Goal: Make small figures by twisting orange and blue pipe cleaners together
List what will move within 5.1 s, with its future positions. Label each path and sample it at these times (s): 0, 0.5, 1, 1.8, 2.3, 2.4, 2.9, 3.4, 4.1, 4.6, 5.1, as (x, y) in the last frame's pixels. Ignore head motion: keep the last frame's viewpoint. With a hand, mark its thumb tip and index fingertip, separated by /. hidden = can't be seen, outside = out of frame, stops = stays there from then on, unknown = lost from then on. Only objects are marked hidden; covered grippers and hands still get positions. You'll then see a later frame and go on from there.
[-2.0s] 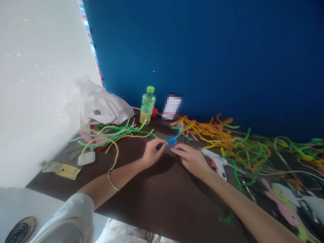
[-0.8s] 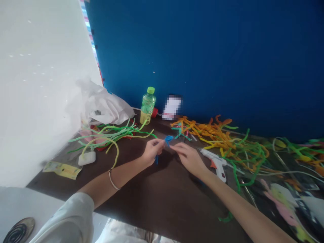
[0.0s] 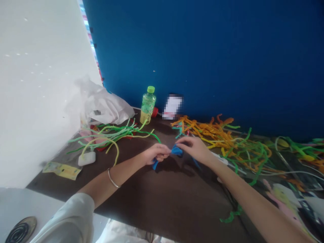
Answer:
blue pipe cleaner figure: (175, 151) (175, 149) (172, 144) (169, 142) (171, 148) (172, 149) (179, 155) (174, 149) (170, 144) stops
left hand: (171, 152)/(165, 153) (174, 150)/(169, 153) (169, 146)/(166, 149) (166, 143)/(164, 146) (166, 149)/(165, 151) (167, 151)/(165, 152) (176, 157)/(171, 158) (172, 149)/(168, 152) (168, 143)/(164, 145) (167, 143)/(163, 147) (166, 146)/(166, 148)
right hand: (178, 143)/(176, 145) (180, 145)/(178, 148) (178, 149)/(173, 151) (177, 150)/(170, 147) (176, 150)/(173, 152) (178, 150)/(174, 151) (183, 149)/(182, 151) (182, 149)/(179, 150) (179, 150)/(175, 150) (177, 149)/(173, 150) (176, 147)/(174, 150)

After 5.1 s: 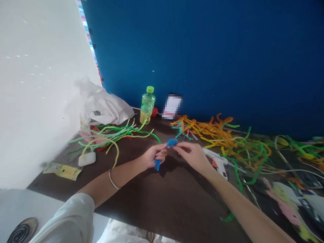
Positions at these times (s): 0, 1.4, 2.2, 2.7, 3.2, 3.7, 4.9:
blue pipe cleaner figure: (171, 143) (179, 155) (170, 141) (169, 140) (168, 141) (170, 146) (179, 161)
left hand: (166, 145)/(166, 147) (177, 157)/(175, 157) (167, 142)/(168, 143) (165, 140)/(165, 142) (164, 140)/(158, 147) (166, 144)/(162, 150) (177, 160)/(172, 162)
right hand: (175, 147)/(174, 150) (185, 150)/(181, 151) (181, 149)/(177, 146) (175, 149)/(173, 145) (175, 149)/(173, 146) (174, 153)/(174, 153) (186, 153)/(184, 156)

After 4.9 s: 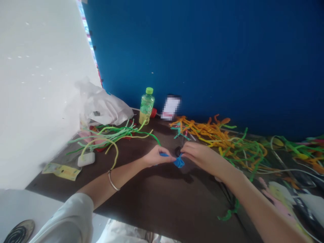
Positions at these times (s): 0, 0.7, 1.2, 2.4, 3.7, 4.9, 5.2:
blue pipe cleaner figure: (178, 161) (176, 153) (172, 146) (170, 145) (171, 147) stops
left hand: (176, 159)/(171, 162) (173, 152)/(170, 155) (169, 146)/(168, 148) (168, 149)/(170, 141) (170, 150)/(170, 145) (169, 147)/(172, 146) (168, 147)/(170, 147)
right hand: (184, 153)/(183, 156) (185, 149)/(179, 148) (179, 149)/(178, 146) (174, 150)/(175, 143) (177, 151)/(176, 149) (175, 148)/(176, 143) (174, 148)/(173, 144)

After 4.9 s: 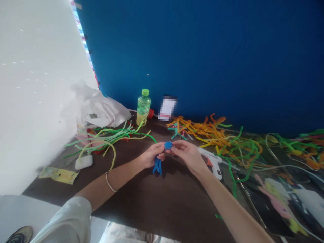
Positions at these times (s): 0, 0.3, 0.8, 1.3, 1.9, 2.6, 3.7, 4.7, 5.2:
blue pipe cleaner figure: (167, 146) (165, 148) (164, 152) (166, 156) (167, 154) (169, 158) (169, 163) (167, 165) (165, 166)
left hand: (165, 147)/(168, 146) (164, 147)/(167, 147) (166, 146)/(167, 154) (169, 148)/(169, 157) (171, 159)/(171, 147) (173, 162)/(175, 156) (174, 169)/(175, 163) (174, 166)/(174, 169) (172, 163)/(174, 170)
right hand: (171, 148)/(172, 144) (170, 148)/(169, 144) (168, 152)/(170, 152) (169, 156)/(170, 154) (172, 153)/(173, 156) (176, 151)/(174, 153) (174, 163)/(174, 163) (176, 165)/(171, 167) (175, 165)/(175, 167)

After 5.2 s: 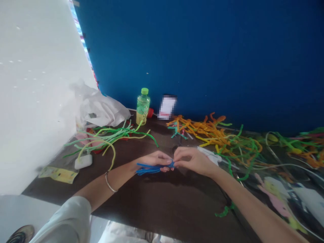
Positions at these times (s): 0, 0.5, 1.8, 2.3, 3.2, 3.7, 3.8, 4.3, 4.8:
blue pipe cleaner figure: (165, 165) (164, 167) (167, 156) (167, 156) (175, 155) (170, 148) (169, 148) (163, 144) (160, 143)
left hand: (172, 162)/(174, 169) (173, 162)/(173, 169) (171, 153)/(169, 152) (170, 152)/(169, 153) (174, 159)/(171, 154) (170, 153)/(170, 153) (171, 153)/(170, 154) (165, 145)/(163, 147) (160, 140)/(162, 142)
right hand: (175, 164)/(175, 166) (173, 163)/(174, 166) (174, 156)/(170, 152) (174, 155)/(171, 153) (177, 151)/(177, 149) (172, 156)/(171, 151) (172, 156)/(169, 151) (171, 157)/(169, 154) (168, 159)/(165, 157)

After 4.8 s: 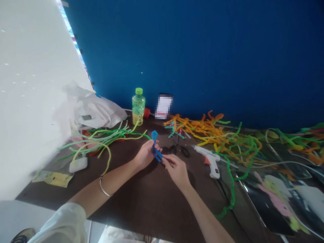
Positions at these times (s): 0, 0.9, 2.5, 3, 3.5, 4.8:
blue pipe cleaner figure: (155, 143) (155, 143) (164, 146) (163, 148) (164, 148) (159, 141)
long blue pipe cleaner: hidden hidden (255, 123) (280, 110) (321, 88) (180, 172)
pale yellow pipe cleaner: hidden hidden (245, 127) (267, 114) (300, 94) (200, 138)
left hand: (155, 140)/(157, 142) (154, 140)/(156, 144) (163, 146)/(164, 151) (163, 146)/(164, 152) (163, 147)/(164, 152) (159, 143)/(159, 147)
right hand: (163, 160)/(161, 157) (171, 157)/(167, 157) (240, 127)/(243, 130) unknown

